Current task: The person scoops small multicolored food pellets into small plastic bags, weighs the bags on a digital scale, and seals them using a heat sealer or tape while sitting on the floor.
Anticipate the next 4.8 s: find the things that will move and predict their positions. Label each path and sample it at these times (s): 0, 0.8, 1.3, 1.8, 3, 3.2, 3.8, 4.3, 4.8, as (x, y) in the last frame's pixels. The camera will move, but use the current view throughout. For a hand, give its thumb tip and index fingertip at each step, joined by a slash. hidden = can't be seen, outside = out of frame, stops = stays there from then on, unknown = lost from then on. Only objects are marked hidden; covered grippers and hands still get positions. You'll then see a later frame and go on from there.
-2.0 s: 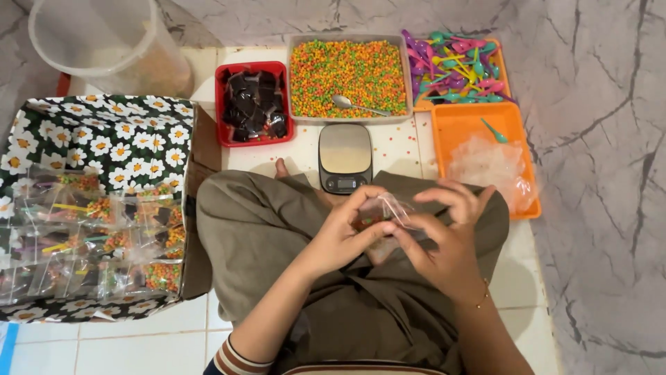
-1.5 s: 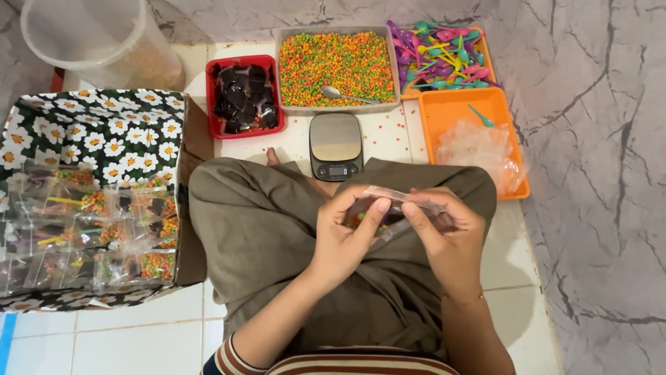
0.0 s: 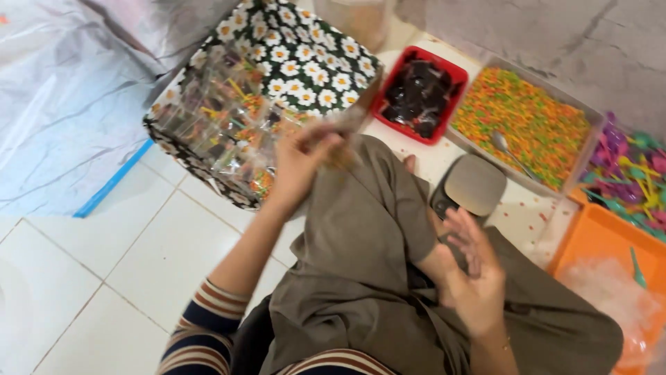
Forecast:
clear plastic bag prefilled with pellets: (338, 143) (262, 76) (275, 81) (288, 70) stops
small clear plastic bag: hidden hidden hidden hidden hidden (656, 265) (658, 270) (608, 264) (609, 262)
left hand: (337, 143)/(337, 127) (263, 78)/(256, 63) (255, 71)/(249, 38) (450, 149)/(451, 131) (484, 205)/(493, 203) (568, 251)/(593, 242) (614, 272)/(616, 268) (594, 269)/(600, 264) (589, 255)/(591, 251)
right hand: (440, 254)/(458, 212) (389, 252)/(391, 228) (398, 242)/(399, 221) (480, 244)/(487, 220) (636, 271)/(635, 270) outside (637, 272)/(645, 269) (615, 271)/(621, 261) (613, 271)/(627, 275)

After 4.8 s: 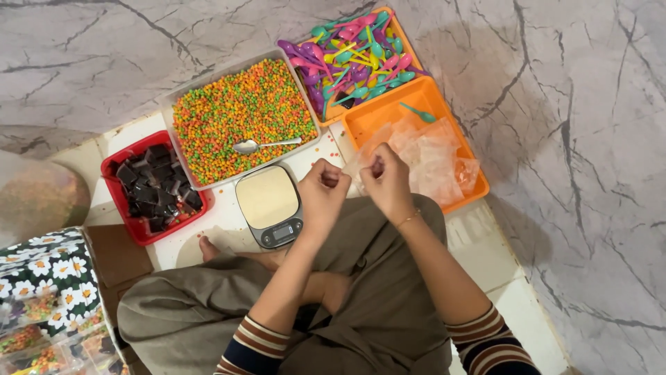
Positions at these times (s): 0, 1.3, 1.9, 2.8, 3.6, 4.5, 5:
small clear plastic bag: (356, 169) (336, 141) (332, 147) (204, 156) (193, 152) (209, 145) (194, 144)
metal spoon: (262, 145) (262, 145) (262, 145) (263, 148) (275, 90) (201, 119) (262, 130)
small teal plastic spoon: hidden hidden (355, 122) (206, 162) (193, 157) (211, 152) (208, 152)
left hand: (343, 178)/(340, 176) (354, 158)/(340, 110) (356, 161)/(332, 116) (227, 162)/(187, 133) (212, 156)/(173, 129) (225, 149)/(193, 127) (202, 151)/(187, 131)
right hand: (366, 169)/(373, 165) (351, 104)/(350, 108) (362, 115)/(370, 96) (288, 145)/(288, 144) (285, 90)/(287, 94) (216, 103)/(218, 109) (274, 121)/(275, 130)

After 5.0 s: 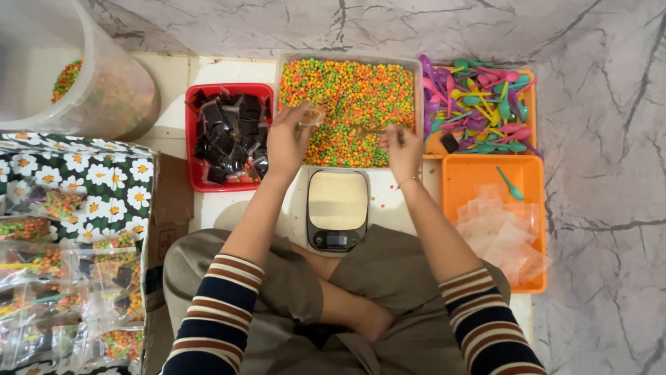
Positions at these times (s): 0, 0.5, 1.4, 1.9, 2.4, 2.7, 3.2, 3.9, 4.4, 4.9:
small clear plastic bag: (310, 118) (313, 125) (312, 122) (320, 127) (319, 124) (314, 129) (324, 130) (329, 194) (343, 292) (343, 208)
metal spoon: (375, 131) (371, 113) (354, 153) (375, 101) (382, 118) (362, 143) (360, 111) (356, 137) stops
small teal plastic spoon: (315, 130) (312, 129) hidden hidden hidden hidden hidden hidden (345, 296) (353, 203)
left hand: (312, 128)/(311, 101) (323, 144)/(305, 100) (332, 128)/(301, 91) (335, 138)/(307, 97) (329, 127)/(315, 105) (330, 138)/(304, 104) (340, 138)/(311, 103) (349, 178)/(324, 140) (362, 227)/(331, 180) (236, 261)/(214, 245)
right hand: (390, 128)/(385, 135) (404, 102)/(397, 110) (372, 144)/(368, 149) (413, 86)/(404, 96) (396, 109)/(389, 125) (383, 137)/(381, 141) (388, 102)/(379, 109) (388, 145)/(404, 123) (366, 238)/(365, 236) (377, 183)/(374, 183)

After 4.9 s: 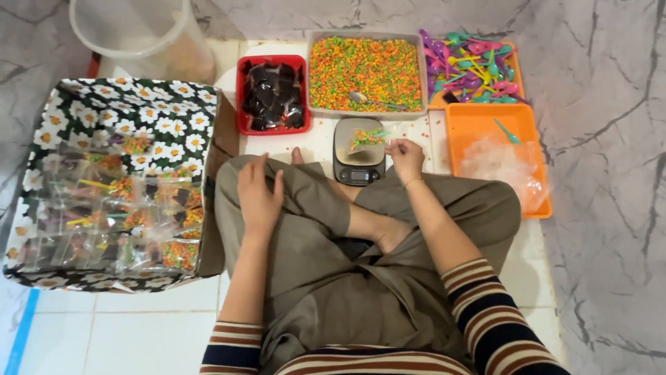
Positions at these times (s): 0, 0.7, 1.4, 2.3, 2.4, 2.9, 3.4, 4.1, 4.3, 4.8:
small clear plastic bag: (367, 141) (360, 143) (360, 143) (361, 135) (356, 128) (267, 72) (249, 81) (340, 123) (354, 145) (353, 220)
small teal plastic spoon: (376, 135) (364, 145) (364, 145) (362, 132) (356, 126) hidden hidden hidden hidden (362, 223)
small dark chocolate packet: hidden hidden hidden hidden hidden hidden hidden (352, 153) (358, 158) (364, 211)
left hand: (282, 173)/(268, 154) (282, 169)/(277, 159) (285, 169)/(281, 164) (329, 165)/(318, 130) (355, 162)/(337, 110) (300, 97)/(270, 66) (282, 102)/(252, 73) (348, 133)/(338, 105) (365, 153)/(354, 126) (360, 199)/(361, 189)
right hand: (393, 144)/(389, 145) (439, 175)/(434, 158) (486, 196)/(475, 192) (370, 128)/(373, 129) (361, 124)/(365, 125) (310, 108)/(308, 105) (306, 124)/(310, 123) (331, 157)/(337, 147) (340, 170)/(358, 157) (369, 212)/(370, 206)

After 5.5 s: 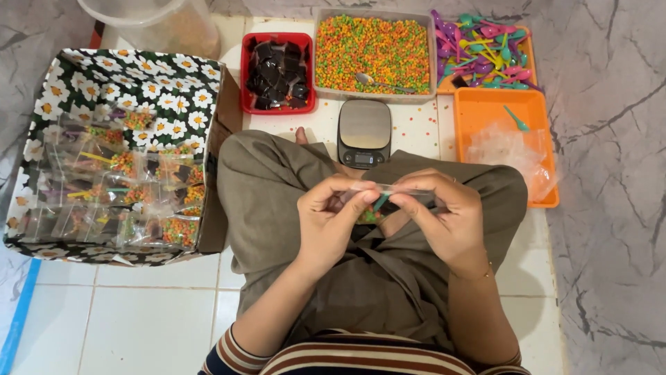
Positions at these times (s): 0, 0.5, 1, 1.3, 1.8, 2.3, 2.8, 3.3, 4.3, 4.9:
small clear plastic bag: (377, 204) (369, 210) (363, 205) (351, 210) (310, 207) (133, 148) (133, 142) (129, 142) (140, 144) (140, 144)
small teal plastic spoon: (381, 202) (368, 208) (331, 206) (312, 204) (283, 202) (110, 145) (116, 140) hidden hidden (227, 103)
small dark chocolate packet: (386, 206) (380, 210) (372, 206) (362, 204) (312, 201) (119, 139) (120, 132) hidden hidden hidden
left hand: (377, 196)/(372, 184) (377, 196)/(378, 189) (372, 195)/(375, 188) (364, 186)/(365, 181) (295, 191)/(297, 185) (95, 141)/(104, 140) (98, 138)/(97, 141) (115, 146)/(89, 130) (321, 146)/(321, 140) (341, 149)/(343, 144)
right hand: (393, 195)/(395, 190) (385, 198)/(386, 195) (381, 196)/(379, 193) (374, 191)/(375, 187) (324, 191)/(323, 185) (332, 185)/(327, 163) (353, 178)/(351, 163) (359, 175)/(357, 164) (551, 163)/(549, 155) (518, 154)/(517, 152)

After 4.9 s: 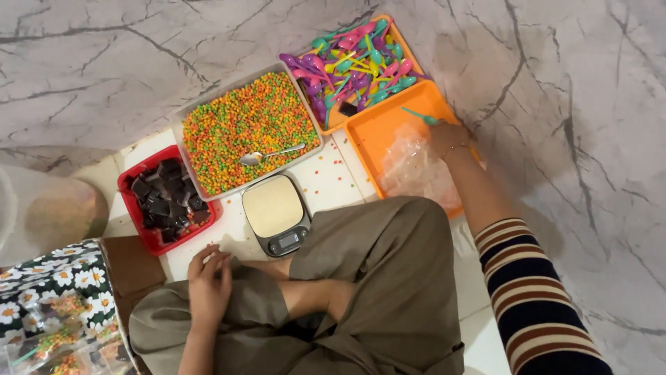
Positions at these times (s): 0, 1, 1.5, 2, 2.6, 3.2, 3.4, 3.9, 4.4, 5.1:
small clear plastic bag: hidden (374, 142) (345, 154) (350, 174) (326, 157) (326, 158) (329, 156) (328, 167) (240, 185) (168, 173)
small yellow plastic spoon: hidden hidden hidden hidden hidden hidden (367, 79) (330, 171) (245, 180) (171, 170)
left hand: (228, 262)/(227, 254) (393, 199)/(384, 178) (363, 179)/(360, 175) (368, 207)/(341, 144) (344, 173)/(325, 131) (345, 172)/(323, 129) (346, 170)/(321, 132) (352, 178)/(324, 140) (263, 189)/(232, 167) (192, 175)/(146, 157)
right hand: (435, 134)/(435, 129) (399, 160)/(400, 152) (366, 169)/(361, 161) (365, 172)/(368, 168) (372, 117)/(373, 114) (358, 92)/(361, 88) (370, 73)/(375, 63) (331, 159)/(335, 155) (275, 145)/(272, 144) (280, 145)/(279, 146)

